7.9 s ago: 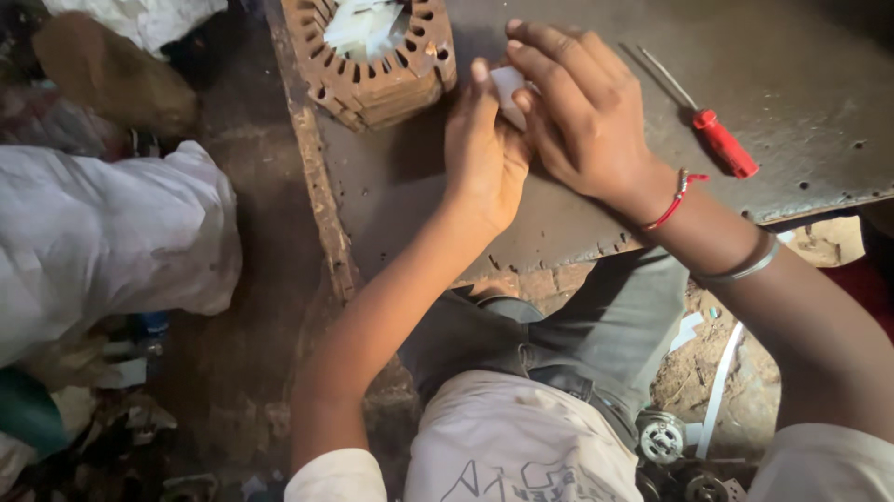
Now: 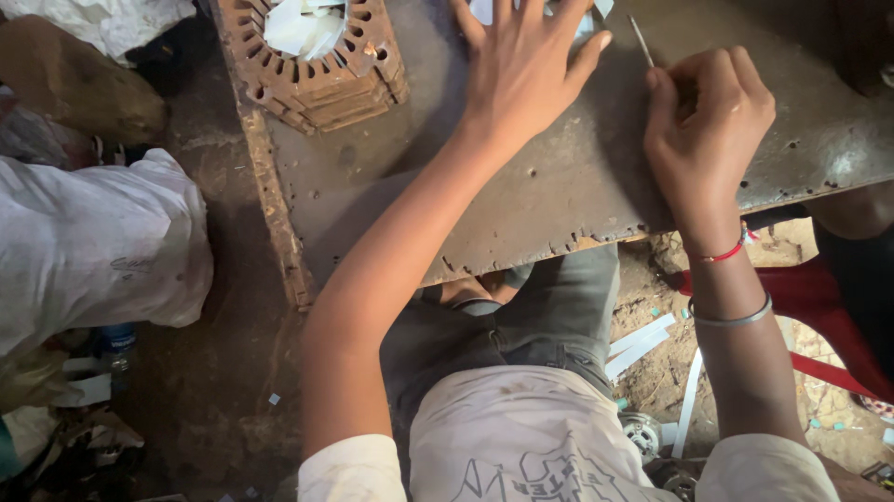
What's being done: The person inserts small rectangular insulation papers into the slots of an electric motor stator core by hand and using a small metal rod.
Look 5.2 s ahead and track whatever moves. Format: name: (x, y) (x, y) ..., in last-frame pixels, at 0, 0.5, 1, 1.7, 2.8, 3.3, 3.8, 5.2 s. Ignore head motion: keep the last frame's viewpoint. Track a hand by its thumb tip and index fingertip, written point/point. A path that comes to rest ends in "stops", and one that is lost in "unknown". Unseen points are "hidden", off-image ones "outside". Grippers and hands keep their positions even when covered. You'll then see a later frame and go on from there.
red-handled screwdriver: (668, 91) (673, 89) (668, 89) (661, 92) (586, 226) (590, 240) (585, 248) (579, 237)
stack of white insulation papers: (538, 11) (529, 25) (514, 48) stops
small white insulation paper: hidden hidden hidden hidden (509, 207) (521, 219) (506, 228) (508, 211)
right hand: (659, 63)/(676, 80) (669, 70)/(683, 79) (664, 75)/(680, 86) (649, 91)/(654, 91) (609, 261)/(563, 203) (605, 269)/(563, 212) (620, 276)/(560, 230) (608, 267)/(550, 214)

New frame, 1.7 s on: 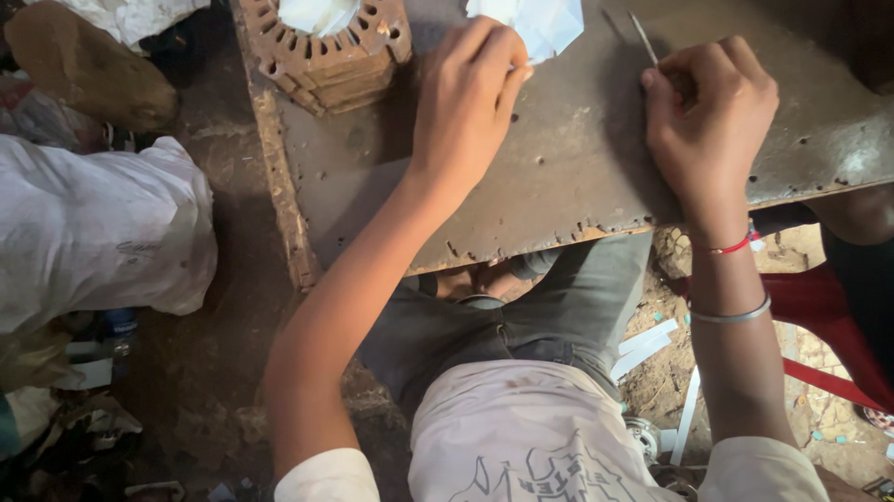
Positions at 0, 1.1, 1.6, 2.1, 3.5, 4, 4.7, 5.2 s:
red-handled screwdriver: (675, 86) (595, 218) (598, 231) (593, 240) (587, 229) (582, 240) (647, 193) (661, 194)
small white insulation paper: hidden (519, 195) (531, 207) (516, 217) (518, 200) (517, 199) (458, 60) (458, 60)
left hand: (526, 82)/(520, 64) (529, 247)/(529, 209) (538, 226)/(534, 205) (518, 251)/(527, 234) (527, 244)/(527, 216) (521, 244)/(520, 196) (528, 149)/(531, 88) (558, 221)/(539, 160)
right hand: (663, 85)/(668, 85) (617, 254)/(573, 194) (612, 261)/(572, 202) (626, 270)/(569, 221) (615, 260)/(560, 205) (617, 249)/(562, 218) (650, 189)/(641, 169) (662, 193)/(657, 168)

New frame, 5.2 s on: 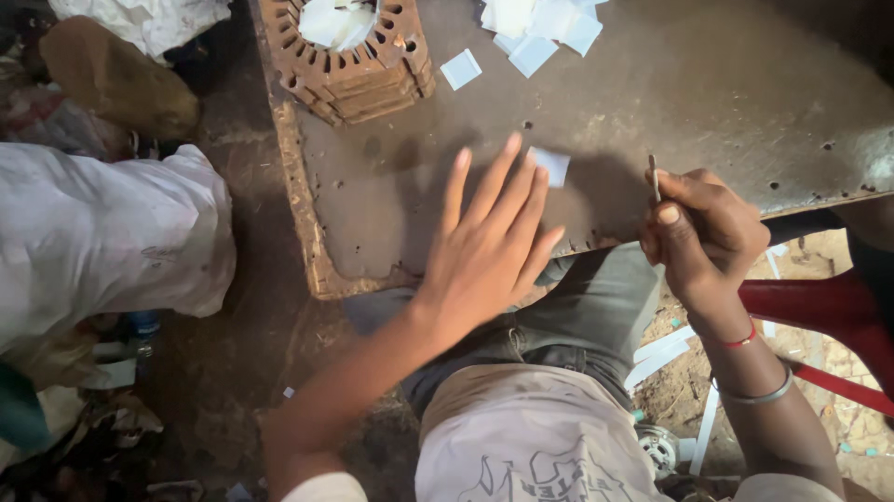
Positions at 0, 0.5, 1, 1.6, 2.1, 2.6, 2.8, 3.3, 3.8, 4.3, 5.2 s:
red-handled screwdriver: (659, 205) (603, 239) (592, 245) (612, 281) (572, 247) (570, 260) (646, 216) (657, 207) (635, 220) (596, 230) (588, 243)
small white insulation paper: (548, 167) (523, 210) (509, 205) (495, 240) (493, 222) (494, 223) (495, 213) (551, 107) (527, 235) (530, 220) (518, 220)
left hand: (556, 232)/(536, 171) (546, 275)/(545, 232) (537, 266)/(535, 211) (494, 248)/(501, 232) (506, 273)/(508, 239) (513, 280)/(511, 230) (513, 284)/(507, 223) (561, 167)/(526, 109) (519, 236)/(524, 198) (517, 227)/(534, 189) (516, 273)/(532, 251)
right hand: (660, 203)/(654, 178) (632, 264)/(575, 216) (613, 259)/(566, 228) (636, 296)/(584, 264) (602, 275)/(547, 226) (618, 265)/(563, 237) (641, 214)/(628, 203) (661, 203)/(651, 190) (639, 216)/(623, 200) (622, 242)/(582, 210) (629, 268)/(571, 223)

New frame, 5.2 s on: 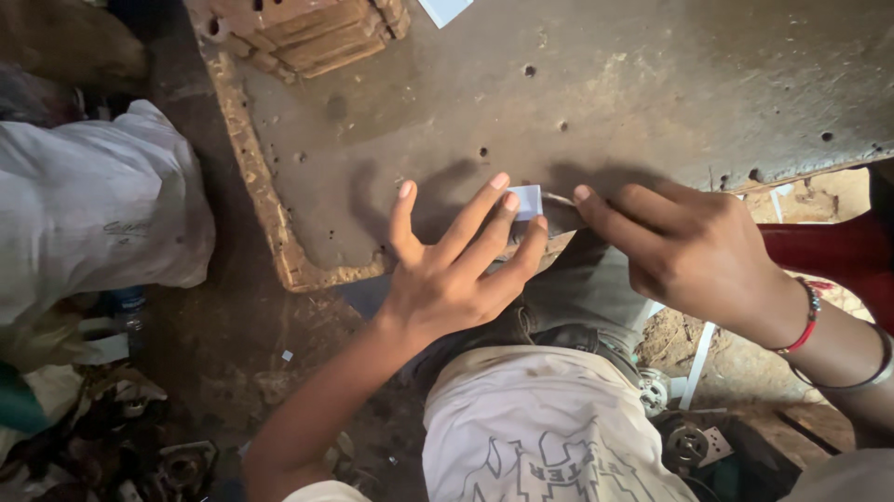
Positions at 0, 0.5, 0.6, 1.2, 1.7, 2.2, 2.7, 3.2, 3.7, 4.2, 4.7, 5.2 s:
red-handled screwdriver: (601, 213) (597, 210) (594, 213) (617, 281) (588, 208) (584, 207) (590, 229) (692, 155) (620, 209) (604, 227) (593, 239) (627, 242)
small white insulation paper: (524, 202) (525, 206) (520, 205) (501, 223) (504, 215) (505, 200) (480, 130) (453, 54) stops
small white insulation paper: hidden hidden hidden hidden hidden hidden hidden hidden (538, 193) (528, 207) (518, 202) (529, 198)
left hand: (518, 250)/(536, 225) (522, 231)/(535, 212) (515, 229)/(535, 194) (470, 215)/(487, 187) (520, 253)/(515, 218) (505, 240)/(516, 212) (505, 189)/(490, 131) (595, 109)/(581, 21) (539, 263)/(543, 211) (525, 260)/(533, 225) (537, 236)/(532, 206) (520, 231)/(541, 200)
right hand: (645, 241)/(582, 191) (627, 235)/(578, 191) (625, 234)/(574, 201) (641, 277)/(594, 263) (626, 230)/(568, 184) (621, 237)/(563, 190) (634, 230)/(591, 210) (704, 166)/(685, 147) (654, 217)/(615, 181) (642, 255)/(576, 207) (623, 250)/(570, 231) (664, 254)/(609, 220)

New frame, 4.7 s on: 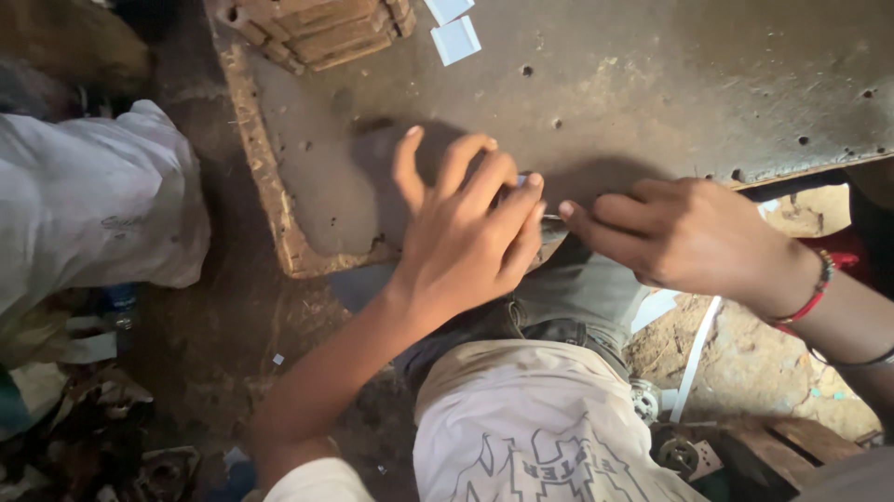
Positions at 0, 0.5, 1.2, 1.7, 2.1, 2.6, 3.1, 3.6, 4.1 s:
red-handled screwdriver: (594, 223) (627, 224) (602, 191) (710, 162) (699, 183) (609, 195) (600, 199) (589, 303) (587, 195)
small white insulation paper: (522, 183) (533, 181) (531, 181) (521, 154) (453, 17) stops
small white insulation paper: hidden hidden hidden hidden hidden (534, 168) (525, 161) (521, 189) (516, 186)
left hand: (540, 216)/(535, 187) (524, 212)/(544, 181) (528, 233)/(540, 194) (534, 227)/(532, 166) (602, 68)/outside (537, 228)/(548, 182) (533, 224)/(539, 165) (499, 199)/(520, 189) (514, 232)/(533, 198)
right hand: (622, 236)/(571, 214) (662, 237)/(609, 200) (631, 216)/(581, 173) (695, 174)/(686, 146) (704, 174)/(700, 147) (650, 215)/(596, 170) (630, 217)/(574, 178) (613, 295)/(567, 282) (626, 224)/(557, 181)

